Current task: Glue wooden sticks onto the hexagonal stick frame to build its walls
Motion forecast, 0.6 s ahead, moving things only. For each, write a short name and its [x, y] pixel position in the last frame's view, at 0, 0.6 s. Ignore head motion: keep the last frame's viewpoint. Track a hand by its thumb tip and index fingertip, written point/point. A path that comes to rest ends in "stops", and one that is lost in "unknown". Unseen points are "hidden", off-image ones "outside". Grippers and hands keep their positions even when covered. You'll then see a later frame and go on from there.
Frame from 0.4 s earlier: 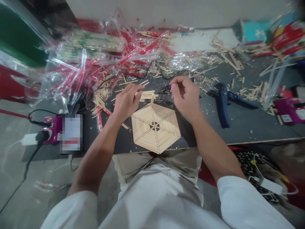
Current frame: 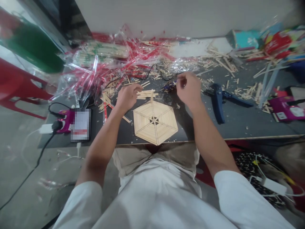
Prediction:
left hand: [136, 91]/[142, 89] [132, 84]/[130, 80]
right hand: [176, 80]/[176, 80] [172, 89]/[181, 84]

